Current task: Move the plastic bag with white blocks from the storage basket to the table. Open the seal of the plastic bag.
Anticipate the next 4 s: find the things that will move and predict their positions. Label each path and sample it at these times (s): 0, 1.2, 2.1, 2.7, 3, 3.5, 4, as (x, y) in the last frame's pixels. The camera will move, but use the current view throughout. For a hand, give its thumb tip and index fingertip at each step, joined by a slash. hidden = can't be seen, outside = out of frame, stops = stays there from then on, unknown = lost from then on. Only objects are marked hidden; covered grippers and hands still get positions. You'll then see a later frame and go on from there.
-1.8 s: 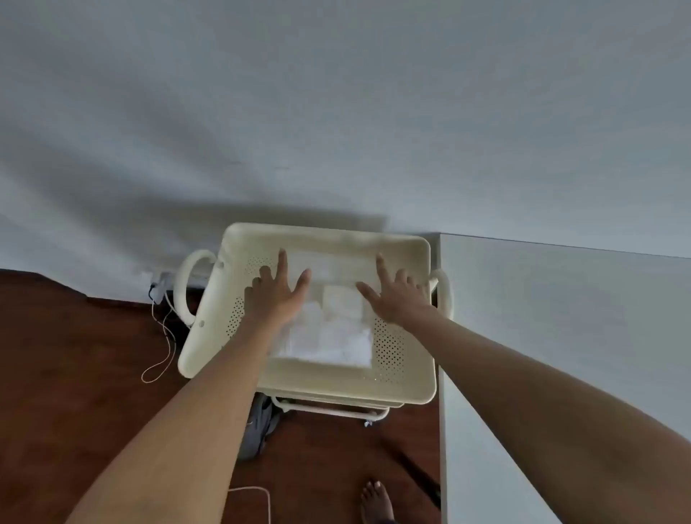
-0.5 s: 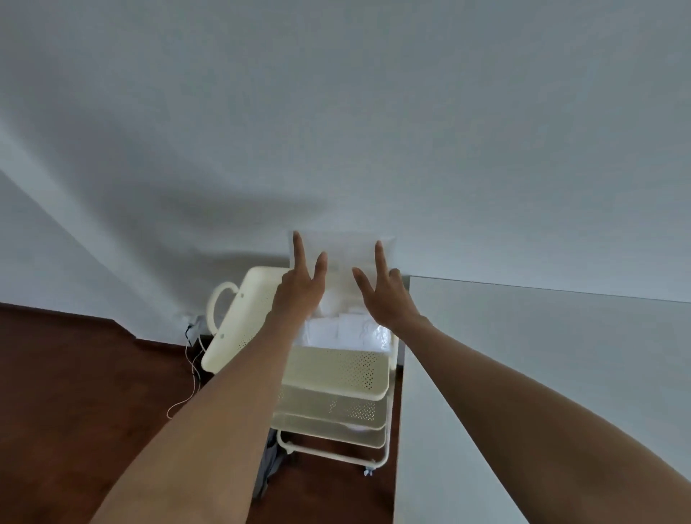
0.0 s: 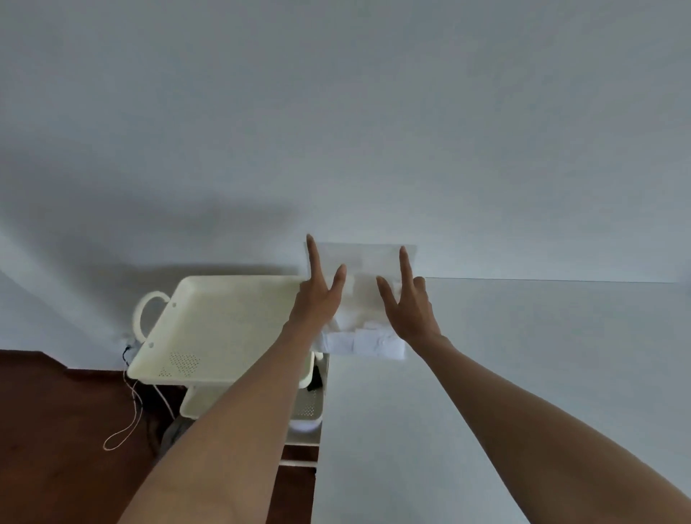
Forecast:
clear plastic bag with white blocks: (362, 303) (406, 393) (409, 403) stops
left hand: (344, 266)/(311, 237) (387, 356)/(369, 322) (417, 356)/(411, 348) (423, 380)/(414, 349) (423, 380)/(423, 343) (419, 368)/(416, 364) (407, 351)/(403, 355)
right hand: (379, 278)/(405, 246) (437, 364)/(443, 335) (439, 386)/(436, 370) (441, 385)/(444, 363) (432, 386)/(435, 364) (432, 382)/(428, 376) (440, 377)/(435, 375)

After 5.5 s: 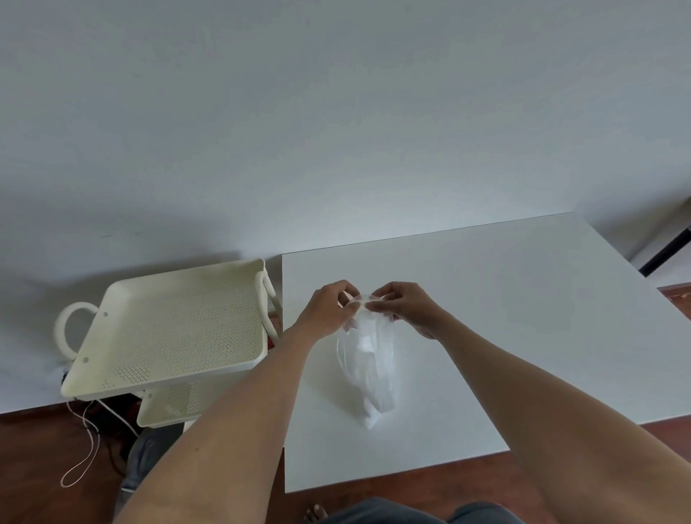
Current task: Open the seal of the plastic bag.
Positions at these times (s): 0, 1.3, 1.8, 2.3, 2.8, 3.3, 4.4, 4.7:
clear plastic bag with white blocks: (367, 360) (374, 358) (378, 353) (375, 338) (371, 341) (365, 346) stops
right hand: (368, 307)/(373, 303) (366, 309)/(373, 306) (370, 306)/(377, 305) (371, 299)/(376, 297) (371, 308)/(378, 307) (372, 318)/(381, 316) (376, 313)/(374, 318) (380, 316)/(387, 313)

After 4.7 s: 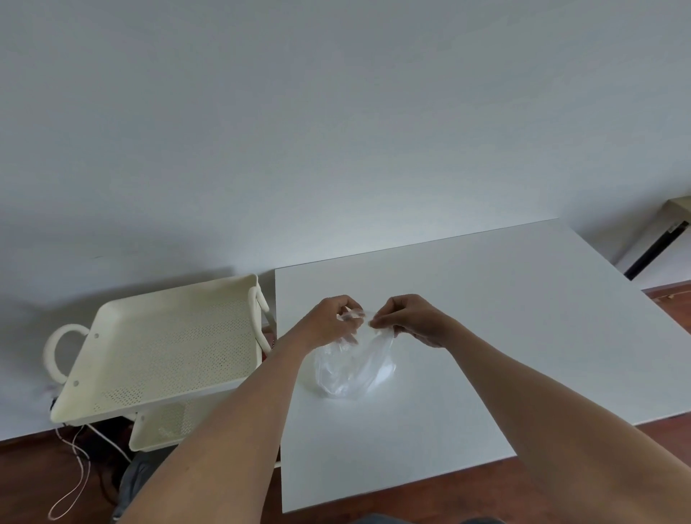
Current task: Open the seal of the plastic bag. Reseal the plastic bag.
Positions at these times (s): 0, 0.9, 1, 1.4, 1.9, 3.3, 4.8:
clear plastic bag with white blocks: (355, 359) (359, 359) (358, 359) (367, 363) (365, 367) (366, 348) (367, 343)
left hand: (362, 319)/(361, 317) (356, 307)/(353, 309) (351, 305)/(349, 307) (358, 302)/(363, 301) (363, 299)/(364, 295) (341, 295)/(350, 289) (315, 308)/(317, 308)
right hand: (372, 327)/(379, 323) (373, 314)/(379, 311) (371, 314)/(376, 314) (374, 305)/(372, 300) (368, 300)/(371, 300) (387, 305)/(389, 286) (417, 306)/(420, 308)

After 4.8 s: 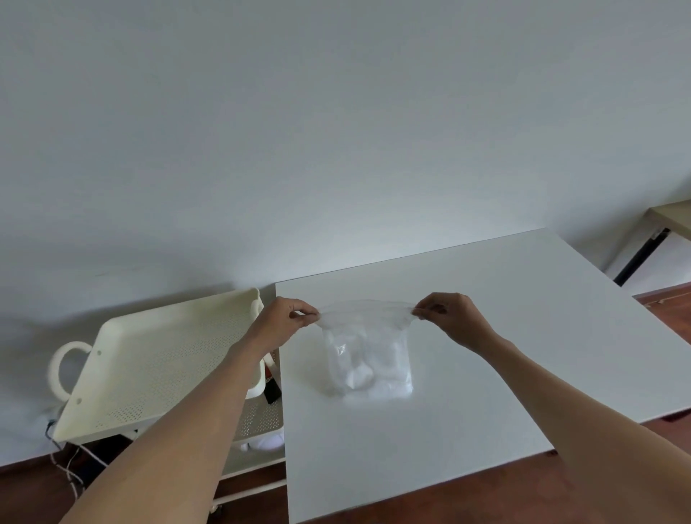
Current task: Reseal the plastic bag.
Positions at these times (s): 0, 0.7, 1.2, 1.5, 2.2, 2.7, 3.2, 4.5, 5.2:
clear plastic bag with white blocks: (368, 351) (378, 346) (389, 375) (388, 371) (379, 351) (377, 346) (377, 346) (377, 347) (375, 351)
left hand: (318, 318)/(319, 318) (312, 316)/(315, 317) (326, 349)/(324, 350) (327, 342)/(327, 338) (318, 315)/(317, 307) (318, 306)/(317, 307) (317, 308)/(313, 311) (318, 303)/(315, 308) (315, 311)/(312, 311)
right hand: (415, 313)/(418, 316) (426, 301)/(430, 302) (436, 316)/(439, 319) (429, 310)/(431, 311) (420, 292)/(415, 286) (414, 286)/(410, 292) (413, 285)/(410, 291) (409, 288)/(409, 293) (408, 292)/(408, 297)

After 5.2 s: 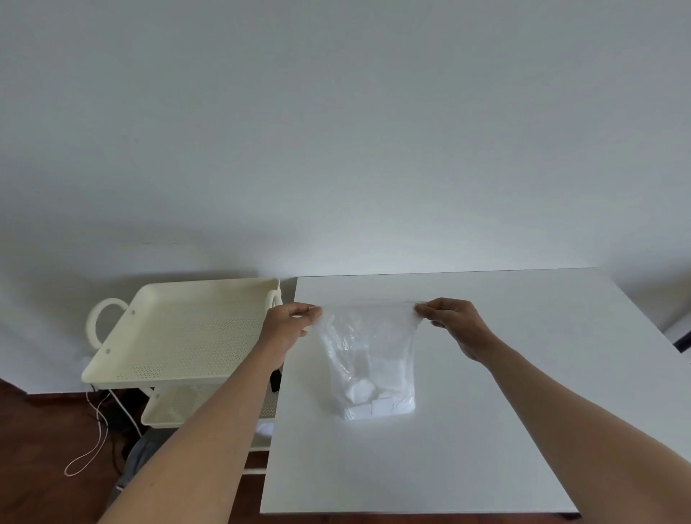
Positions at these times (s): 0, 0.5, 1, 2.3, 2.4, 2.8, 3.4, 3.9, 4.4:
left hand: (320, 309)/(318, 309) (323, 306)/(324, 308) (324, 308)/(322, 311) (331, 310)/(329, 312) (331, 309)/(330, 312) (331, 311)/(329, 314) (327, 312)/(324, 316) (313, 313)/(311, 316) (307, 313)/(305, 317)
right hand: (417, 308)/(416, 313) (412, 307)/(414, 313) (406, 308)/(403, 313) (371, 309)/(375, 308) (367, 310)/(372, 305) (349, 317)/(357, 305) (342, 311)/(349, 313) (335, 310)/(341, 312) (324, 311)/(332, 310)

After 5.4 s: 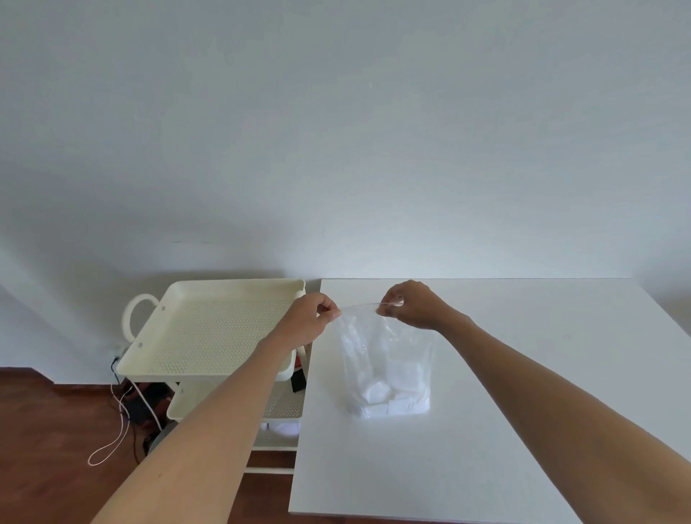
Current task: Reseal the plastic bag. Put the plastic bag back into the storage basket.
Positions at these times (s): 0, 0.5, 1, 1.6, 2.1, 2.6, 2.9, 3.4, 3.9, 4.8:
clear plastic bag with white blocks: (389, 362) (389, 360) (391, 360) (388, 360) (387, 360) (387, 360) (386, 360) (388, 359) (389, 350) (391, 377)
left hand: (336, 310)/(334, 313) (338, 307)/(335, 311) (340, 312)/(337, 316) (334, 312)/(331, 317) (334, 311)/(330, 316) (331, 311)/(328, 317) (329, 313)/(327, 319) (330, 312)/(329, 317) (352, 314)/(329, 280) (385, 362)/(362, 329)
right hand: (378, 310)/(383, 311) (384, 306)/(388, 310) (392, 311)/(398, 314) (406, 309)/(409, 311) (418, 307)/(421, 310) (427, 310)/(433, 311) (435, 309)/(439, 311) (439, 311)/(443, 314) (413, 320)/(432, 273) (398, 370)/(412, 336)

